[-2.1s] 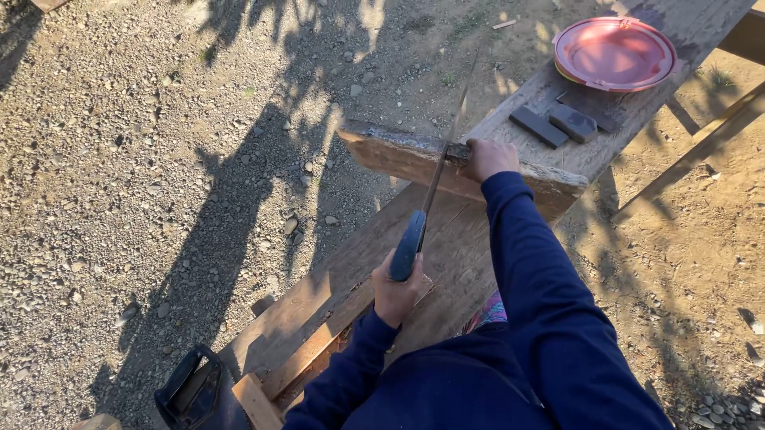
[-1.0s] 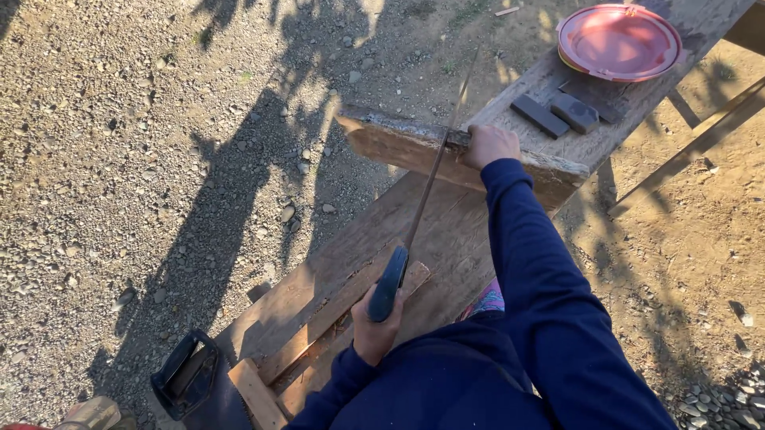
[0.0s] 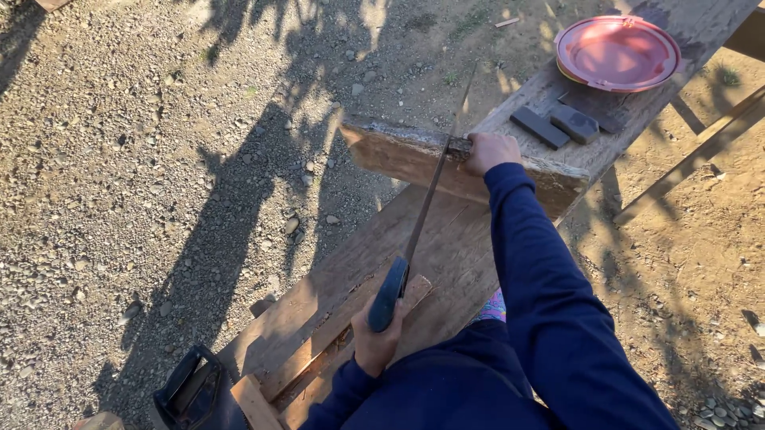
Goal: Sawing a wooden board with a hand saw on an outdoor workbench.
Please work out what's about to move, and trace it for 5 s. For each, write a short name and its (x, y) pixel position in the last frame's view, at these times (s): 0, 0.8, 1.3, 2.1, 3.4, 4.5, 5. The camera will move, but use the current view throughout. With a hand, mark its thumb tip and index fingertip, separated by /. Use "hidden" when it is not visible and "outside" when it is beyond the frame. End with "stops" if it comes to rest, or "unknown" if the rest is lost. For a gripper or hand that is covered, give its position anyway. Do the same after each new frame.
hand saw with blue handle: (424, 205) (423, 211) (440, 158) (438, 160) (427, 207) (437, 175) (422, 216)
left hand: (400, 305)/(396, 300) (401, 311)/(397, 308) (422, 233)/(419, 232) (419, 240)/(416, 236) (403, 304)/(397, 305) (416, 251)/(414, 247) (395, 315)/(391, 306)
right hand: (461, 168)/(470, 149) (456, 170)/(468, 141) (461, 172)/(465, 155) (461, 173)/(460, 161) (458, 172)/(469, 145) (460, 175)/(464, 158) (459, 174)/(466, 148)

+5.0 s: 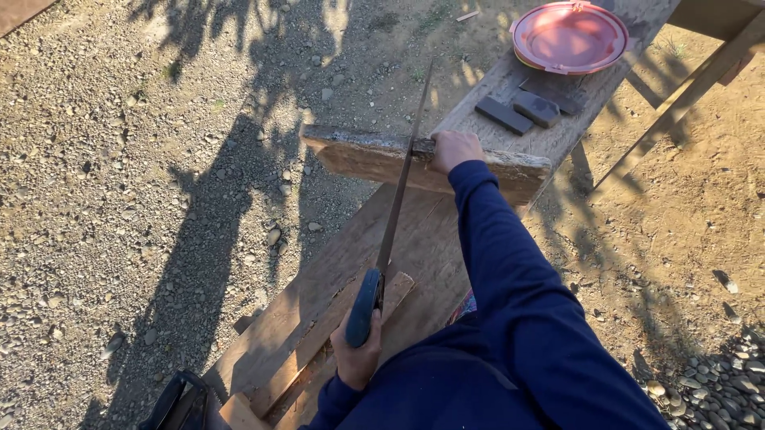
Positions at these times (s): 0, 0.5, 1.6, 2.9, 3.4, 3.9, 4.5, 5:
hand saw with blue handle: (394, 213) (404, 180) (400, 179) (394, 208) (404, 171) (393, 214) (395, 204) (393, 201)
weathered wooden board: (424, 164) (422, 166) (422, 166) (426, 160) (422, 173) (427, 163) (420, 172) (418, 178)
left hand: (377, 314)/(373, 305) (393, 261)/(390, 261) (386, 253)/(382, 247) (381, 309)/(377, 302) (392, 247)/(390, 242) (377, 317)/(374, 317) (381, 292)/(376, 284) (373, 283)/(370, 277)
right hand: (429, 167)/(432, 140) (427, 171)/(436, 153) (428, 171)/(432, 147) (428, 165)/(437, 141) (424, 182)/(428, 162) (427, 169)/(434, 143) (427, 174)/(433, 158) (432, 175)/(429, 166)

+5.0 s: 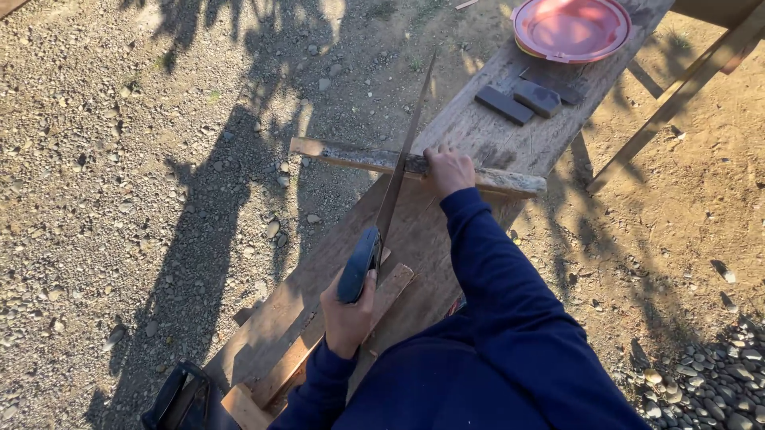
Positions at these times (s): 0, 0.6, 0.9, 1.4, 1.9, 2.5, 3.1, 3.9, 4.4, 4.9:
hand saw with blue handle: (392, 191) (389, 218) (388, 205) (390, 207) (402, 154) (397, 173) (393, 203) (388, 218) (401, 172) (396, 187)
weathered wooden board: (417, 168) (422, 157) (425, 157) (426, 148) (422, 157) (418, 162) (422, 156) (423, 157) (417, 173) (417, 170)
left hand: (372, 274)/(369, 268) (370, 323)/(369, 323) (367, 298)/(365, 293) (372, 318)/(369, 319) (390, 235)/(386, 230) (382, 255)/(379, 248) (376, 302)/(370, 292) (370, 325)/(367, 321) (389, 250)/(387, 247) (379, 273)/(374, 266)
right hand: (431, 165)/(428, 156) (424, 164)/(432, 139) (429, 165)/(431, 138) (427, 154)/(435, 124) (423, 164)/(428, 142) (423, 170)/(430, 150) (429, 160)/(434, 144) (429, 158)/(433, 140) (422, 183)/(428, 167) (425, 181)/(429, 164)

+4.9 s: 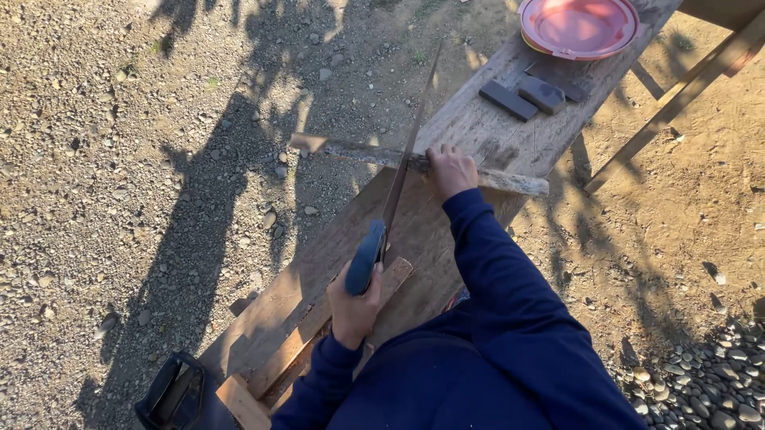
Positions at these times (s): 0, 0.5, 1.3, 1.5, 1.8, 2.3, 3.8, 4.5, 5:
hand saw with blue handle: (398, 180) (398, 189) (403, 171) (395, 202) (401, 165) (395, 195) (396, 185) (409, 180) (411, 171)
weathered wooden board: (418, 164) (419, 162) (419, 157) (422, 153) (417, 158) (422, 154) (422, 162) (435, 162) (434, 158)
left hand: (379, 266)/(373, 259) (383, 279)/(380, 273) (389, 263)/(385, 256) (375, 304)/(371, 305) (386, 250)/(381, 247) (377, 295)/(373, 286) (381, 279)/(376, 271) (395, 274)/(392, 271) (397, 264)/(394, 259)
right hand: (426, 176)/(431, 158) (426, 170)/(433, 151) (425, 165)/(433, 144) (427, 160)/(435, 139) (431, 162)/(430, 149) (427, 161)/(436, 137) (427, 172)/(432, 149) (434, 169)/(445, 139) (430, 159)/(442, 127)

